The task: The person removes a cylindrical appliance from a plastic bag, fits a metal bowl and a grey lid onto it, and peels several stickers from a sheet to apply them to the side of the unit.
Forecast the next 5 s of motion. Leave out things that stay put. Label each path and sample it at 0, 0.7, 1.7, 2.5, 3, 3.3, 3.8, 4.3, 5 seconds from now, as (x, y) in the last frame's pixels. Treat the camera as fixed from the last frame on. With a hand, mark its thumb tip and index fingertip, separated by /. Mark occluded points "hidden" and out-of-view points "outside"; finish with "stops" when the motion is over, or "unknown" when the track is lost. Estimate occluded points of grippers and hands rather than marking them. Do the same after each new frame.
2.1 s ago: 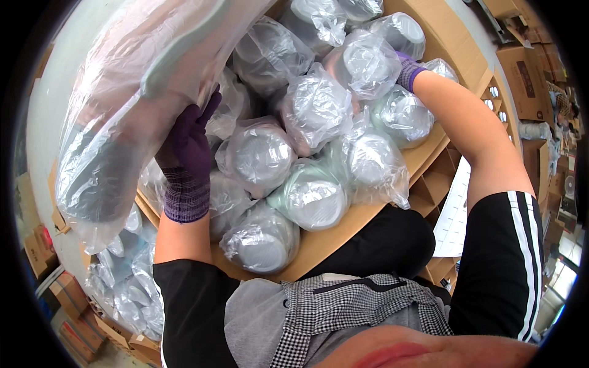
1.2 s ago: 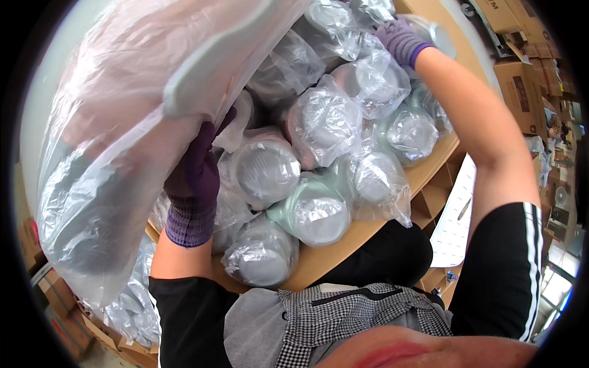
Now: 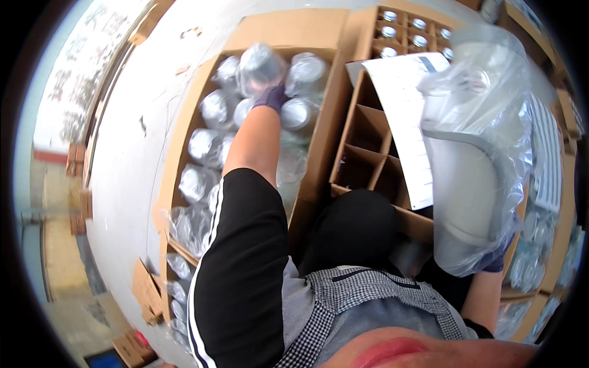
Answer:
beige cylindrical flask body: (479, 152) (370, 204) (411, 270) (425, 271) (433, 277) (439, 280) (429, 275) (430, 293) (423, 280)
clear plastic bag: (479, 152) (367, 215) (408, 273) (421, 280) (432, 287) (435, 292) (425, 286) (427, 300) (420, 289)
beige flask in plastic bag: hidden hidden hidden (510, 350) (511, 344) (503, 341) (511, 346) (509, 363) (510, 354)
round grey screw lid: (488, 41) (435, 70) (454, 217) (461, 217) (469, 225) (470, 235) (465, 222) (471, 246) (454, 232)
black Quality label sticker: hidden hidden hidden (412, 284) (422, 288) (428, 293) (417, 287) (420, 307) (408, 295)
left hand: (286, 103)/(282, 83) (404, 126)/(396, 60) (460, 282)/(446, 201) (464, 298)/(464, 200) (463, 295)/(467, 215) (463, 303)/(466, 227) (460, 295)/(465, 214) (472, 336)/(468, 228) (459, 316)/(450, 209)
right hand: (503, 209)/(500, 196) (405, 208)/(398, 196) (480, 307)/(481, 303) unknown

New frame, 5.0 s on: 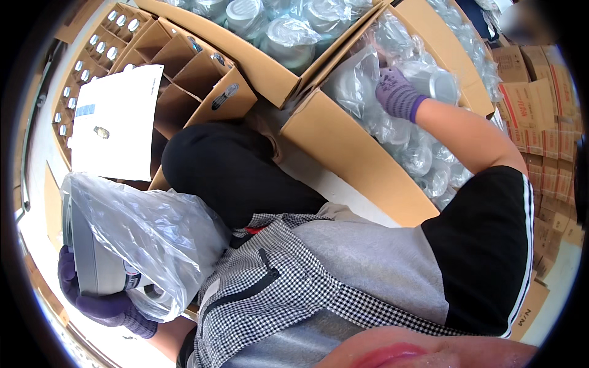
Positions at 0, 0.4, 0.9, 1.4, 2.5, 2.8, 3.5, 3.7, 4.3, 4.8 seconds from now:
beige cylindrical flask body: (138, 247) (134, 245) (132, 246) (135, 244) (132, 234) (133, 236) (134, 242) (130, 219) (138, 221) (132, 263)
clear plastic bag: (161, 241) (158, 243) (156, 243) (161, 243) (156, 236) (160, 239) (167, 242) (175, 230) (173, 259) (124, 292)
beige flask in plastic bag: (423, 85) (419, 68) (423, 63) (423, 63) (423, 63) (423, 63) hidden hidden hidden hidden
round grey screw lid: (79, 239) (81, 238) (83, 249) (78, 244) (76, 225) (77, 241) (84, 227) (89, 172) (94, 198) (100, 224)
black Quality label sticker: (132, 274) (133, 274) (131, 273) (128, 274) (126, 263) (131, 275) (133, 264) (129, 233) (132, 232) hidden
left hand: (73, 304)/(63, 252) (72, 305)/(66, 249) (74, 305)/(67, 247) (72, 301)/(66, 247) (63, 294)/(61, 236) (67, 311)/(62, 251) (69, 283)/(67, 242) (65, 237)/(67, 214) (80, 220)/(89, 210) (79, 301)/(46, 243)
right hand: (388, 98)/(388, 95) (378, 89)/(379, 90) (371, 75)/(368, 71) (385, 76)/(383, 72) (350, 79)/(352, 73) (360, 83)/(362, 79) (388, 91)/(386, 86) (358, 40)/outside (241, 218)/(223, 187) (77, 180)/(66, 151)

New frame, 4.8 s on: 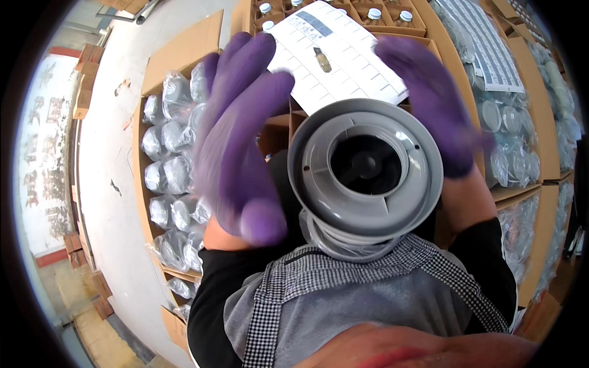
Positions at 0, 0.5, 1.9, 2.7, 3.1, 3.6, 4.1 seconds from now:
beige cylindrical flask body: (354, 230) (361, 253) (370, 207) stops
round grey screw lid: (365, 168) (365, 182) (352, 44) (306, 100) stops
shiny silver flask liner: hidden hidden hidden hidden (385, 54) (391, 44) (406, 113)
white sticker sheet: (331, 57) (331, 57) (331, 57) (336, 60) (303, 73) (336, 71) (336, 71)
left hand: (312, 236)/(332, 104) (296, 284)/(378, 175) (372, 63)/(359, 48) (295, 74)/(286, 74) (241, 84)/(242, 78) (292, 47)/(284, 40) outside
right hand: (386, 107)/(371, 57) (420, 130)/(416, 58) (369, 77)/(379, 24) (391, 74)/(401, 56) (372, 85)/(374, 72) (384, 33)/(399, 24) (441, 204)/(450, 219)

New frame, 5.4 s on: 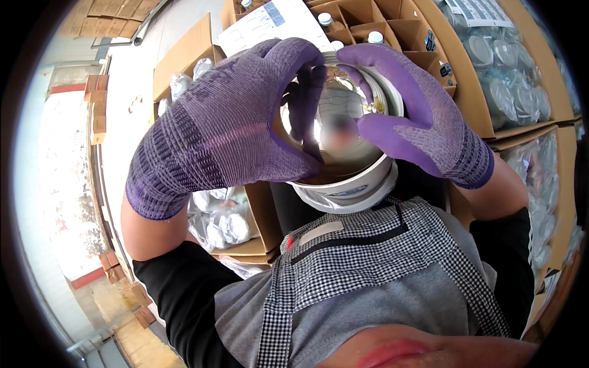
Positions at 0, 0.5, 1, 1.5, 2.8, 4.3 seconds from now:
beige cylindrical flask body: (345, 175) (345, 175) (345, 175) (345, 175) (329, 161) (341, 133)
round grey screw lid: (282, 69) (282, 69) (278, 70) hidden (309, 88) (342, 65)
black Quality label sticker: (350, 191) (350, 191) (350, 191) (350, 191) (350, 191) (339, 128)
left hand: (299, 165)/(324, 52) (304, 164)/(304, 61) (230, 74)/(234, 62) (249, 12)/outside (207, 71)/(225, 41) (277, 73)/(299, 46)
right hand: (364, 127)/(345, 56) (326, 50)/(321, 33) (299, 73)/(295, 65) outside (456, 53)/(337, 31) (358, 34)/(326, 29)

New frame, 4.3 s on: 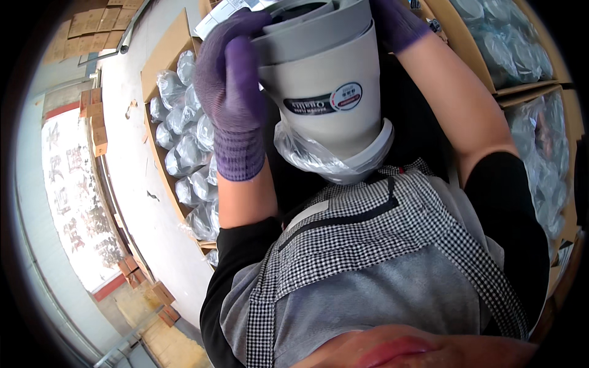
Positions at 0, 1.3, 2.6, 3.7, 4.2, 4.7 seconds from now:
beige cylindrical flask body: (324, 106) (324, 104) (323, 130) (359, 166) (345, 141) (275, 160)
clear plastic bag: (322, 161) (322, 161) (322, 161) (364, 149) (362, 146) (347, 155)
round grey screw lid: (308, 23) (164, 54) (200, 94) (304, 219) (342, 104) (294, 77)
black Quality label sticker: (322, 100) (320, 113) hidden (389, 204) (385, 183) (360, 141)
left hand: (225, 47)/(259, 16) (341, 27)/outside (320, 57)/(294, 18) (343, 69)/(380, 61) (300, 57)/(328, 43) (210, 87)/(220, 57)
right hand: outside outside outside/(285, 9) (429, 201)/(366, 198) (219, 48)/(231, 37) (245, 27)/(255, 23)

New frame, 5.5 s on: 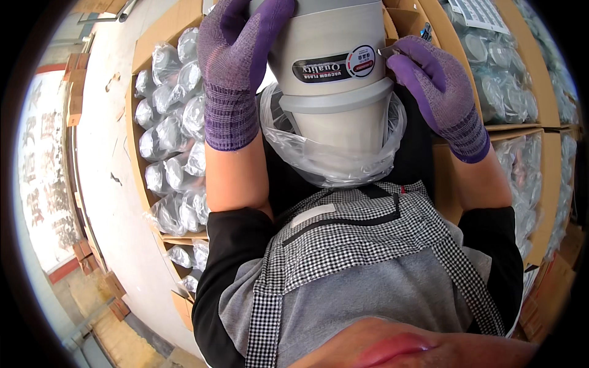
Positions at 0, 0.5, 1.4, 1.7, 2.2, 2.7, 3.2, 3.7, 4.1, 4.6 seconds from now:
beige cylindrical flask body: (331, 83) (328, 84) (332, 96) (378, 96) (347, 99) (330, 113) (331, 116) (329, 115) (328, 115) (323, 121)
clear plastic bag: (331, 161) (331, 161) (331, 161) (349, 163) (349, 168) (319, 177) stops
round grey screw lid: (327, 5) (331, 4) (321, 15) (398, 2) (368, 9) hidden hidden hidden hidden hidden
small metal scraper knife: (388, 51) (386, 75) hidden hidden hidden (376, 62) (385, 50) (379, 52) (387, 55) (387, 59)
left hand: outside (284, 1)/outside outside outside (336, 21)/(338, 14) (319, 16)/outside (324, 13)/(332, 0) (344, 0)/(298, 32) outside/(294, 31) (314, 16)/outside
right hand: (390, 70)/(388, 49) (383, 80)/(393, 82) outside outside outside (368, 66)/(377, 55) (381, 58)/(384, 49) (380, 62)/(381, 54) (372, 72)/(371, 51) (345, 64)/(352, 53)

